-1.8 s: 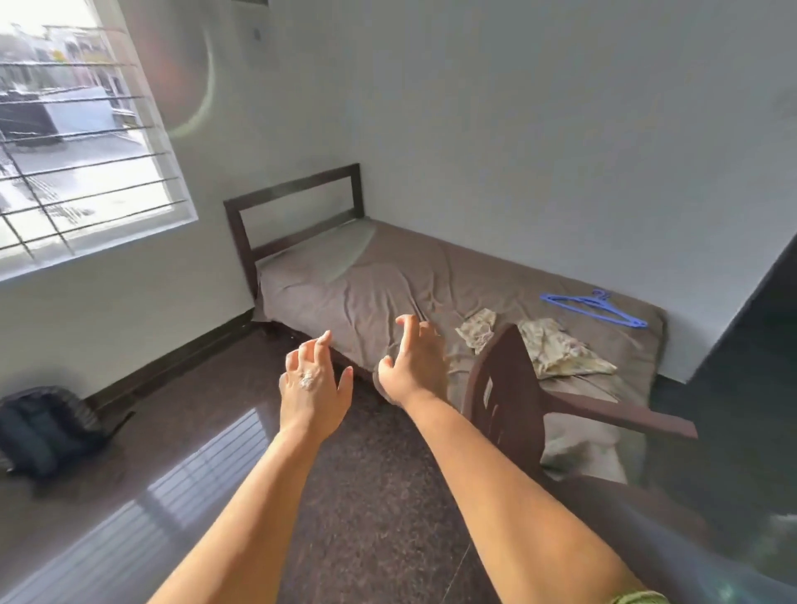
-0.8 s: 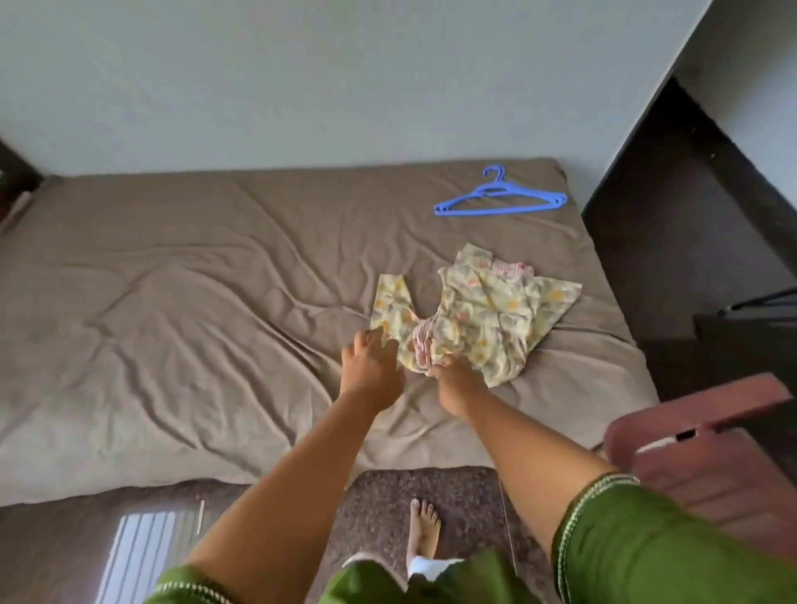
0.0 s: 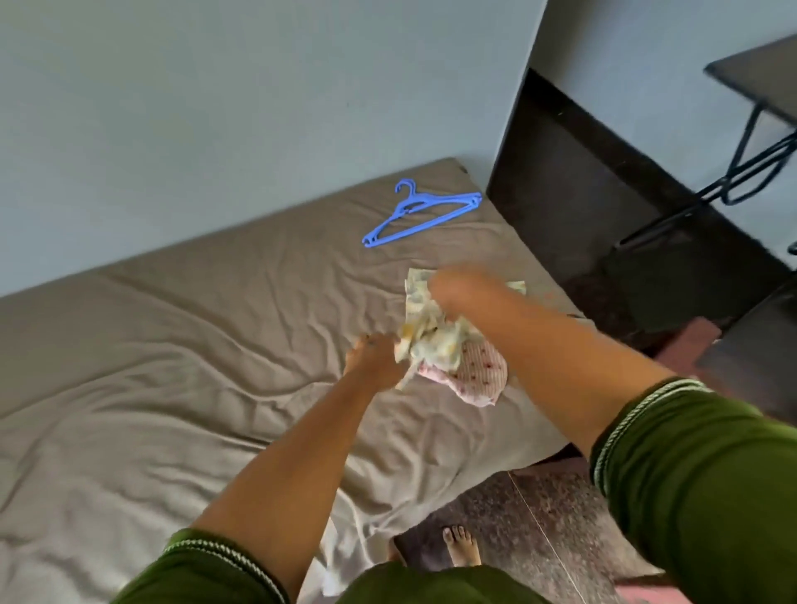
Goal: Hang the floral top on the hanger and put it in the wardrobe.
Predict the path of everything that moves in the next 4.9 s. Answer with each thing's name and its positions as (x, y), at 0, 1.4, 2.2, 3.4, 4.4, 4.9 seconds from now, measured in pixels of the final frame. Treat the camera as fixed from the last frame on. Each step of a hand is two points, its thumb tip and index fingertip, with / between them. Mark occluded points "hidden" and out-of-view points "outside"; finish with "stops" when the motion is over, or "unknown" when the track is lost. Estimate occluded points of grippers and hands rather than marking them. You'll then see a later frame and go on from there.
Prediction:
yellow floral top: (432, 334) (359, 285) (365, 300) (357, 292) (218, 294) (216, 312)
blue plastic hanger: (421, 212) (421, 212) (421, 212) (404, 181) (169, 28) outside
left hand: (410, 357)/(397, 334) (310, 175)/(327, 199) (360, 195)/(358, 210) (324, 184)/(327, 197) (102, 112)/(118, 144) (49, 212)/(67, 196)
right hand: (440, 313)/(439, 299) (394, 202)/(410, 189) (400, 213)/(390, 210) (386, 195)/(389, 192) (99, 27)/(129, 36) outside

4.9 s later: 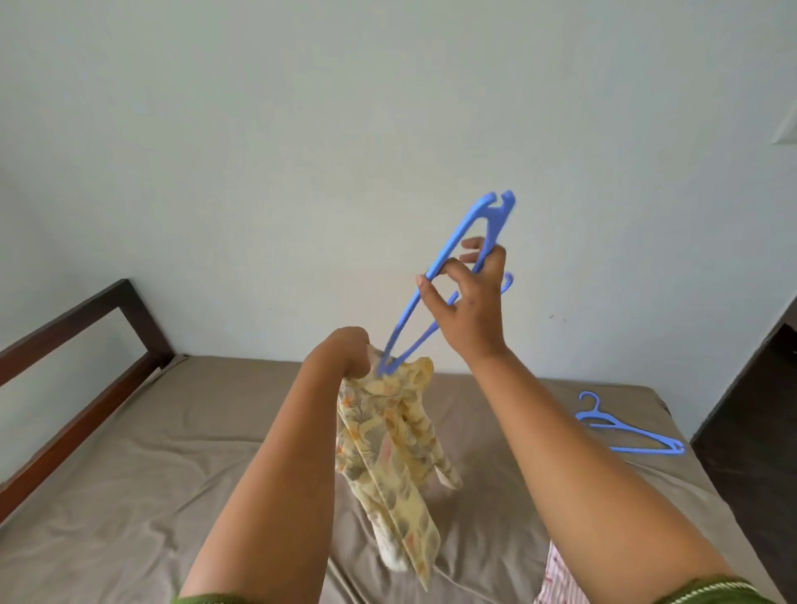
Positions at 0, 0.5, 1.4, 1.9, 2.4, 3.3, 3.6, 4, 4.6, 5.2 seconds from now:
yellow floral top: (389, 448) (368, 439) (392, 441) (416, 426) (423, 412) (422, 404) (422, 398) (433, 414) (408, 442) (381, 477)
blue plastic hanger: (455, 280) (420, 312) (464, 368) (464, 318) (422, 301) (421, 295) (428, 291) (425, 311) (356, 355) (302, 424)
left hand: (355, 359)/(364, 350) (355, 339)/(383, 334) (384, 315)/(387, 300) (352, 325)/(343, 335) (352, 322)/(338, 339) (345, 333)/(340, 321) (326, 294)/(329, 284) (344, 319)/(349, 312) (392, 300)/(387, 314) (386, 329)/(383, 343)
right hand: (422, 277)/(432, 279) (393, 323)/(401, 317) (414, 358)/(394, 355) (487, 310)/(506, 291) (517, 311)/(507, 294) (498, 302)/(500, 298) (513, 310)/(519, 306) (522, 314)/(523, 309) (490, 324)/(496, 326) (501, 363)/(505, 363)

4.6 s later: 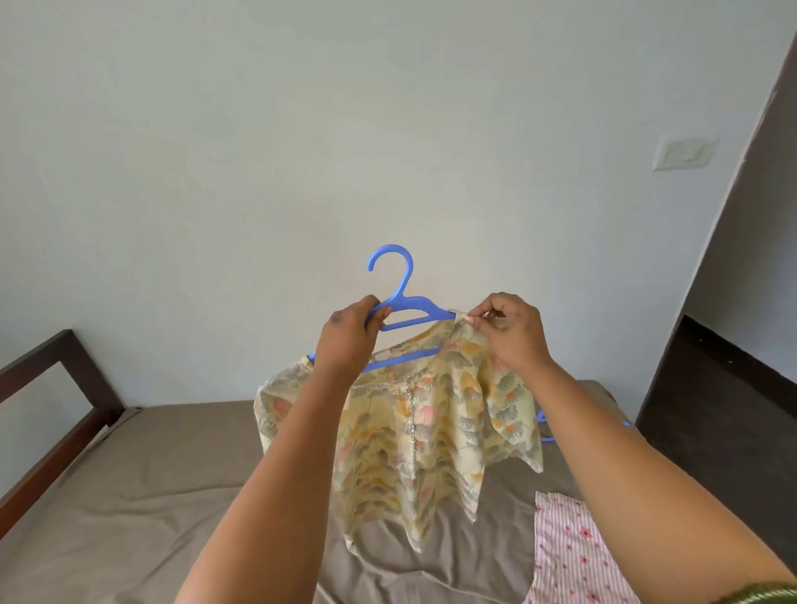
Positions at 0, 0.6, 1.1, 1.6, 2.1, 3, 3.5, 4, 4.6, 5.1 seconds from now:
yellow floral top: (411, 430) (392, 462) (483, 565) outside hidden hidden hidden hidden hidden hidden
blue plastic hanger: (401, 318) (402, 342) (502, 430) outside hidden hidden hidden hidden hidden hidden
left hand: (384, 306)/(379, 320) (387, 326)/(383, 342) (381, 432)/(378, 422) outside unknown
right hand: (467, 319)/(473, 319) (482, 348)/(484, 349) (621, 479)/(625, 474) unknown

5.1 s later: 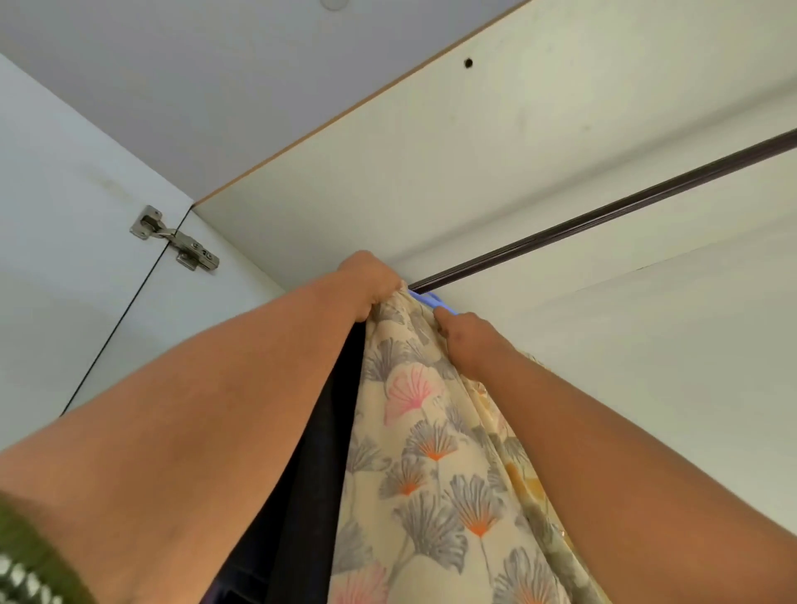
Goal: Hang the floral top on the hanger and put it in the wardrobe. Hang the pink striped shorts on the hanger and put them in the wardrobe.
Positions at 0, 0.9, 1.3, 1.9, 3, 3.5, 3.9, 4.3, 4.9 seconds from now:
yellow floral top: (436, 461) (402, 549) (450, 525) hidden hidden hidden hidden hidden hidden
blue plastic hanger: (431, 301) (437, 304) (430, 320) hidden hidden hidden hidden hidden hidden
left hand: (402, 284)/(389, 285) (363, 317)/(359, 284) (233, 425)/(236, 407) unknown
right hand: (448, 327)/(440, 321) (415, 350)/(409, 315) (257, 403)/(252, 377) unknown

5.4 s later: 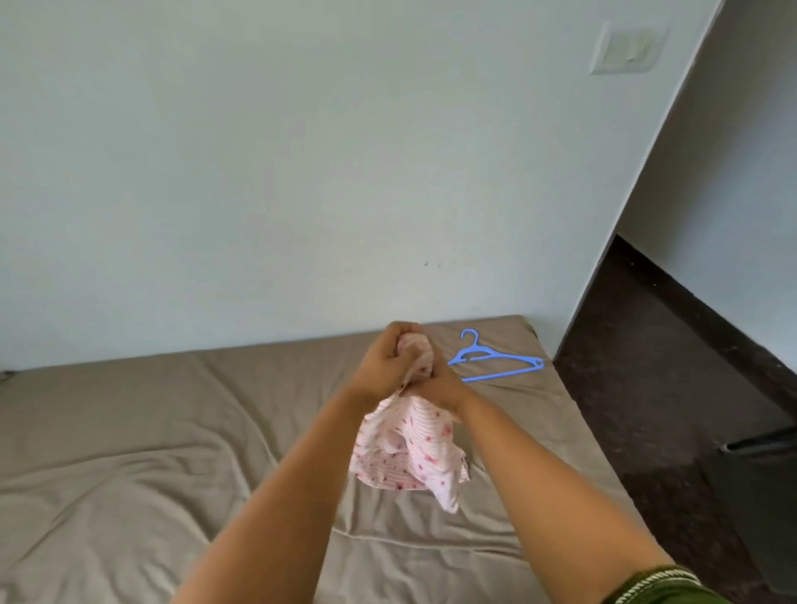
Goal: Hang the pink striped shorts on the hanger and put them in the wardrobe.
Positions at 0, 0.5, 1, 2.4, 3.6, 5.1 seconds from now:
pink striped shorts: (408, 430) (404, 370) (399, 309) (367, 361) (349, 325) (370, 307)
left hand: (418, 348)/(419, 336) (392, 268)/(376, 243) (344, 295)/(344, 294) (272, 246)/(272, 263) (312, 298)/(287, 273) (352, 372)/(351, 373)
right hand: (397, 393)/(403, 353) (426, 335)/(432, 327) (417, 176)/(413, 158) (391, 242)/(413, 256) (343, 137)/(323, 135) (384, 138)/(373, 138)

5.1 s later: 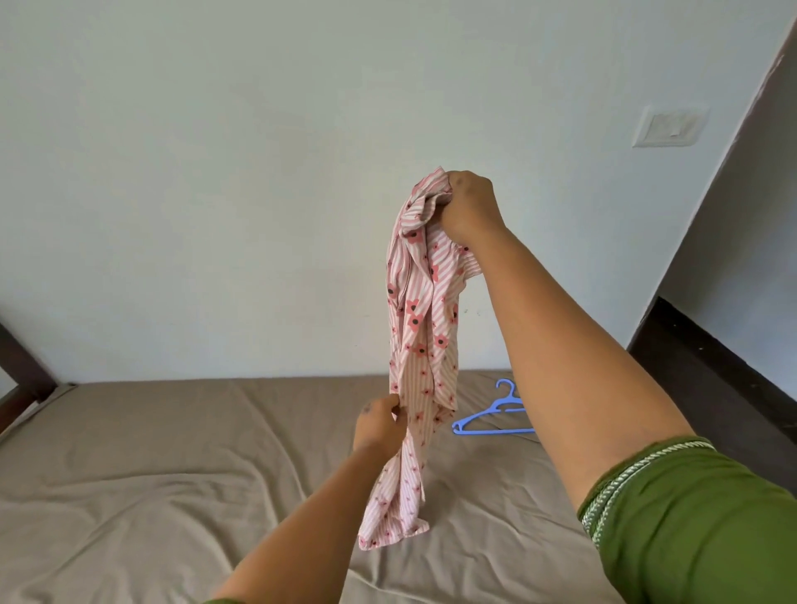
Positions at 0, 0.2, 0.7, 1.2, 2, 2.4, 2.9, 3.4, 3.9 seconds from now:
pink striped shorts: (418, 349) (415, 342) (421, 339) (414, 367) (399, 430) (389, 403) (371, 400) (370, 404) (384, 441)
left hand: (401, 410)/(400, 411) (400, 400)/(400, 398) (382, 388)/(386, 384) (356, 369)/(363, 380) (382, 349)/(398, 353) (356, 340)/(366, 345) (350, 318)/(355, 324) (312, 308)/(352, 312) (341, 387)/(352, 387)
right hand: (455, 201)/(444, 201) (455, 194)/(445, 191) (463, 190)/(455, 186) (484, 257)/(495, 255) (429, 393)/(426, 418) (422, 374)/(414, 381) (407, 390)/(386, 414) (400, 379)/(381, 398) (436, 364)/(434, 374)

